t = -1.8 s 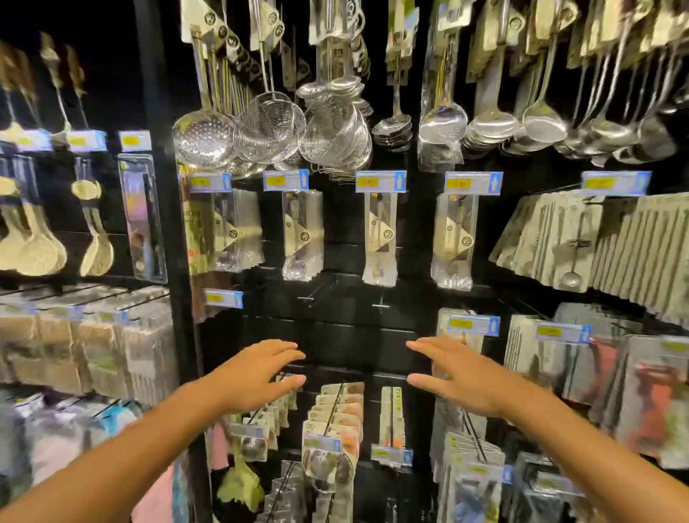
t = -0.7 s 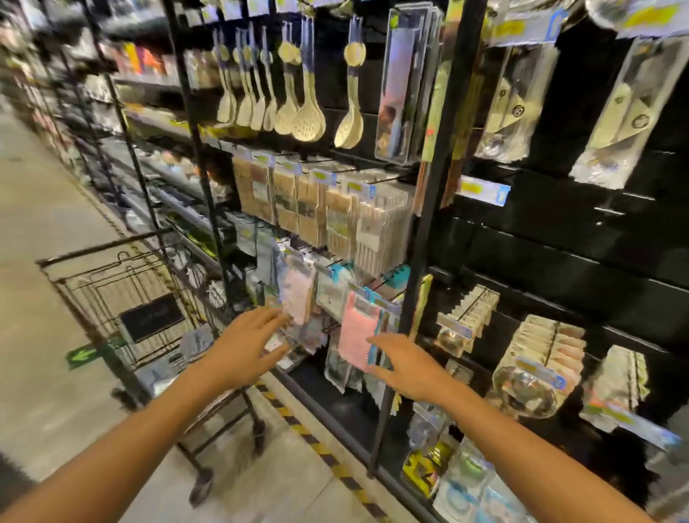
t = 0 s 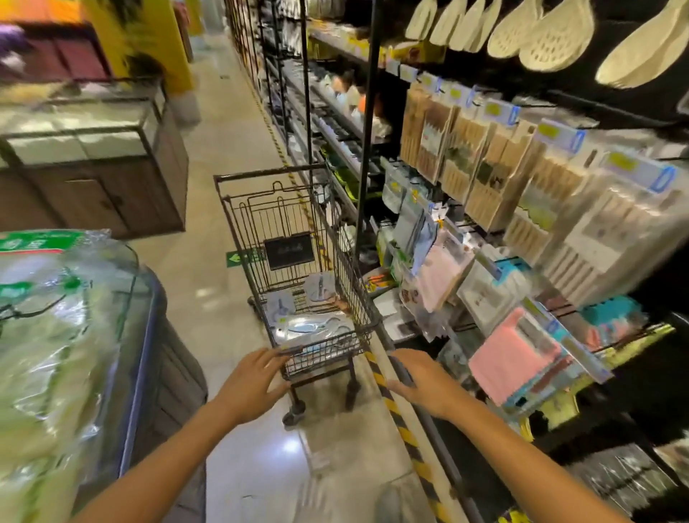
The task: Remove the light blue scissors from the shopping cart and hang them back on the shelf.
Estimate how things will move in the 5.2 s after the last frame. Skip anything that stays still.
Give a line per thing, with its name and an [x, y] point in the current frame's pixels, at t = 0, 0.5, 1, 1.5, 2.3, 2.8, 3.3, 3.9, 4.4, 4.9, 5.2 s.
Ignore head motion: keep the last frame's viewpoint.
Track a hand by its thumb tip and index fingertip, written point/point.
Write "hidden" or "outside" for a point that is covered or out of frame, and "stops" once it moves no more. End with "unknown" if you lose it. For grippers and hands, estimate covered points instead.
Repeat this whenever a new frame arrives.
light blue scissors in grey card pack: [321, 345] [321, 345] [321, 345] [321, 345] [314, 340] [317, 288] [303, 294] [279, 303] [275, 290] [289, 249] [313, 235]
light blue scissors in grey card pack: hidden hidden hidden hidden hidden hidden hidden [318, 337] [316, 322] [335, 245] [361, 237]
left hand: [291, 381]/[288, 355] [317, 332]/[300, 329] [306, 316]/[295, 327] [303, 326]/[298, 330] [304, 331]/[298, 335] [307, 295]/[293, 289] [307, 289]/[282, 275] [286, 309]/[265, 293] [283, 294]/[261, 280] [288, 252]/[269, 236] [312, 243]/[296, 217]
right hand: [386, 381]/[388, 350] [374, 325]/[368, 310] [347, 301]/[342, 295] [330, 314]/[325, 311] [326, 335]/[328, 336] [328, 286]/[323, 276] [318, 296]/[313, 288] [338, 336]/[327, 327] [330, 321]/[322, 316] [342, 258]/[348, 240] [363, 250]/[378, 227]

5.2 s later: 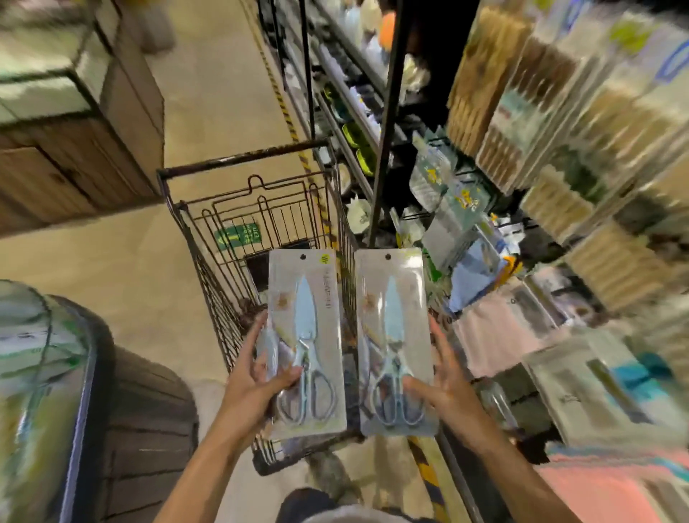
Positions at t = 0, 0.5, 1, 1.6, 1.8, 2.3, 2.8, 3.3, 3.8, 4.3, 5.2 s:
light blue scissors in grey card pack: [305, 343] outside outside hidden hidden hidden hidden hidden hidden hidden hidden
light blue scissors in grey card pack: [394, 342] outside outside hidden hidden hidden hidden hidden hidden hidden hidden
left hand: [302, 373]/[270, 314] outside/[425, 451] outside unknown
right hand: [397, 378]/[425, 318] outside outside unknown

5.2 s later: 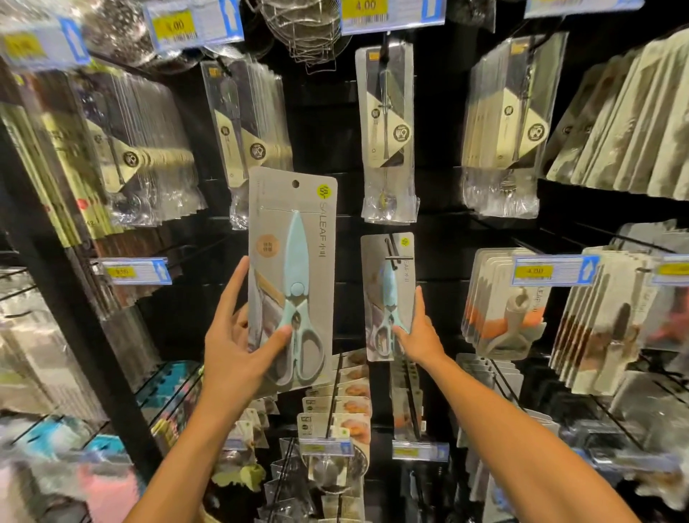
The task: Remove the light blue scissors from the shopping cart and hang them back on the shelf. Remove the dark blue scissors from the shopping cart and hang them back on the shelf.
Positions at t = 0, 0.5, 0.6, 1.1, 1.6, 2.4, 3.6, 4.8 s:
light blue scissors in grey card pack: [293, 278] [299, 290] [300, 297] [326, 343] [383, 353] [394, 348] [390, 286] hidden
left hand: [293, 328]/[247, 259] [297, 340]/[252, 274] [302, 345]/[256, 281] [329, 388]/[282, 309] [385, 389]/[337, 302] [396, 380]/[356, 296] [374, 342]/[359, 292] outside
right hand: [391, 326]/[421, 283] [349, 356]/[354, 318] [328, 362]/[351, 302] [349, 408]/[369, 339] [395, 415]/[423, 348] [405, 402]/[434, 339] [398, 358]/[414, 312] outside

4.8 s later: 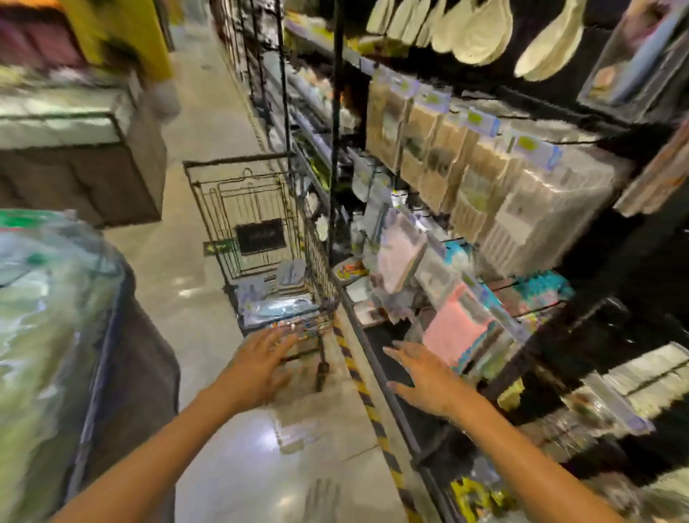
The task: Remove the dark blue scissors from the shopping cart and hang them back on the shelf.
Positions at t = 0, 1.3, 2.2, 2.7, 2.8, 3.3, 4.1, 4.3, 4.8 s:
dark blue scissors in grey card pack: hidden [284, 330] [284, 330] [281, 315] [279, 302] [269, 292] [244, 292] [243, 292] [238, 259]
dark blue scissors in grey card pack: hidden hidden hidden hidden hidden hidden [283, 322] [283, 321] [281, 267]
left hand: [297, 372]/[293, 341] [270, 279]/[260, 287] [270, 311]/[261, 317] [263, 310]/[253, 305] [263, 297]/[253, 294] [272, 287]/[248, 277] [250, 291]/[230, 273] [250, 291]/[230, 274] [243, 255]/[221, 239]
right hand: [386, 381]/[385, 343] [312, 278]/[306, 274] [296, 315]/[288, 310] [298, 301]/[289, 299] [297, 285]/[290, 285] [284, 288]/[281, 285] [298, 318]/[283, 312] [298, 318]/[281, 313] [293, 273]/[290, 263]

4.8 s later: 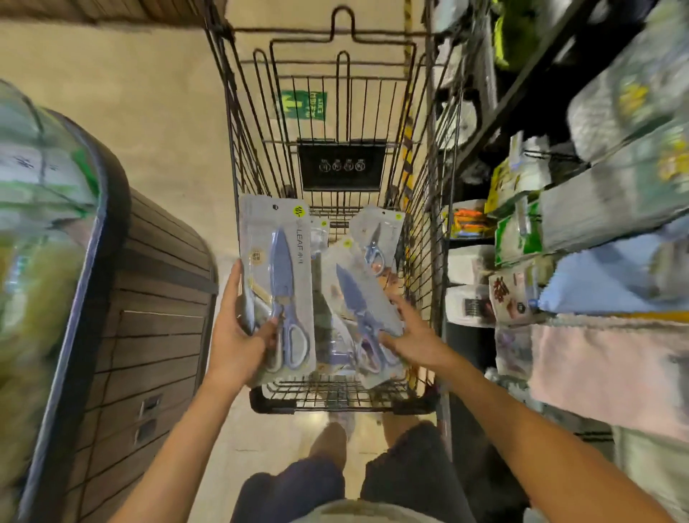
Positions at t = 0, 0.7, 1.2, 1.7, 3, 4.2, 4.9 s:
dark blue scissors in grey card pack: [279, 288] [365, 323] outside outside hidden hidden hidden
dark blue scissors in grey card pack: [362, 311] [580, 443] outside hidden hidden hidden hidden
left hand: [280, 316]/[242, 259] [360, 390]/[325, 265] outside unknown
right hand: [379, 339]/[382, 300] [520, 469]/[629, 385] outside unknown

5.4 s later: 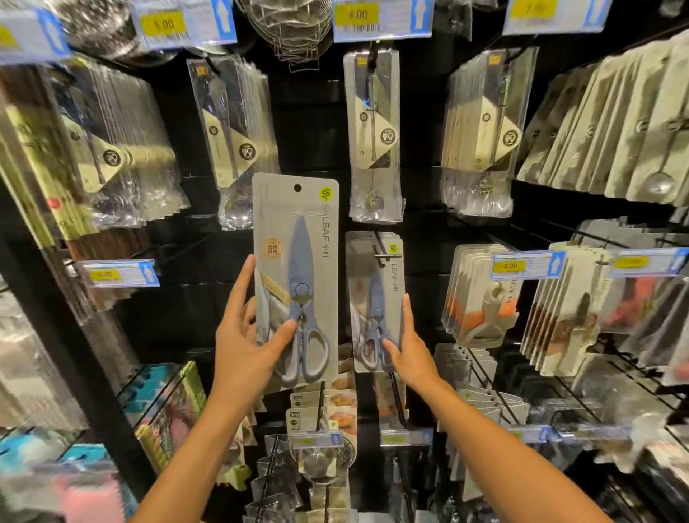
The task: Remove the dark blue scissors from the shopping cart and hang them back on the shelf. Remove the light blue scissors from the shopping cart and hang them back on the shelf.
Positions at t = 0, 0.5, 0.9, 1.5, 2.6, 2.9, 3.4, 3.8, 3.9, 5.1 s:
dark blue scissors in grey card pack: [297, 280] [296, 284] [313, 308] [347, 349] [389, 349] [387, 350] [381, 317] [380, 300] [379, 298] hidden
dark blue scissors in grey card pack: [377, 305] [381, 287] [381, 287] [381, 287] [381, 287] [381, 287] [381, 287] hidden hidden hidden
left hand: [297, 322]/[254, 258] [295, 327]/[250, 264] [313, 351]/[263, 288] [357, 373]/[297, 296] [396, 368]/[347, 285] [394, 367]/[346, 287] [385, 336]/[362, 270] [391, 321]/[363, 259] [384, 317]/[364, 259] outside
right hand: [382, 338]/[408, 294] [376, 343]/[405, 297] [339, 370]/[367, 303] [369, 405]/[388, 344] [403, 403]/[430, 341] [401, 398]/[427, 340] [381, 366]/[413, 309] [375, 346]/[408, 293] [375, 346]/[404, 294] outside

